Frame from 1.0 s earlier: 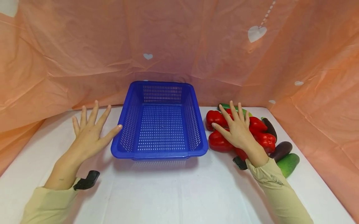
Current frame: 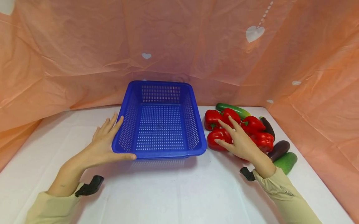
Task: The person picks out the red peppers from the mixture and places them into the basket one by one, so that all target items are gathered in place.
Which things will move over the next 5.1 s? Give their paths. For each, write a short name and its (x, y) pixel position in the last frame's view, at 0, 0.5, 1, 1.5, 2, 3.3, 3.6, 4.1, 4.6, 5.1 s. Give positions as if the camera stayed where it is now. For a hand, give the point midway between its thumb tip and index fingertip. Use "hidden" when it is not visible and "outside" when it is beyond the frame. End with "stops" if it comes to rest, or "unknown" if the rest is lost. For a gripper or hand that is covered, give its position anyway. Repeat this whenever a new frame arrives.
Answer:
red bell pepper: (219, 140) (219, 140) (218, 139) (217, 139) (220, 137) (219, 133) (218, 127) (214, 117) (207, 109) (195, 104)
right hand: (216, 131) (214, 136) (209, 137) (209, 142) (211, 138) (211, 138) (211, 134) (208, 123) (201, 116) (189, 111)

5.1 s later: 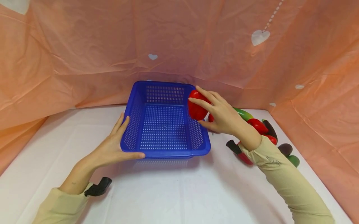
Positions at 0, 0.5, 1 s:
red bell pepper: (198, 105) (184, 101) (175, 96)
right hand: (192, 112) (178, 107) (170, 102)

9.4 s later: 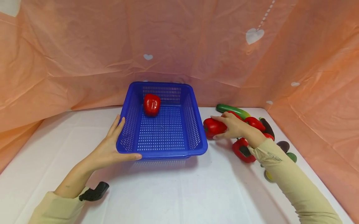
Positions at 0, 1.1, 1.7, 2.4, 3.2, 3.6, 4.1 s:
red bell pepper: (214, 128) (214, 134) (215, 128) (213, 113) (202, 99) (194, 91) (187, 88)
right hand: (212, 127) (210, 134) (210, 131) (207, 115) (197, 102) (188, 94) (182, 89)

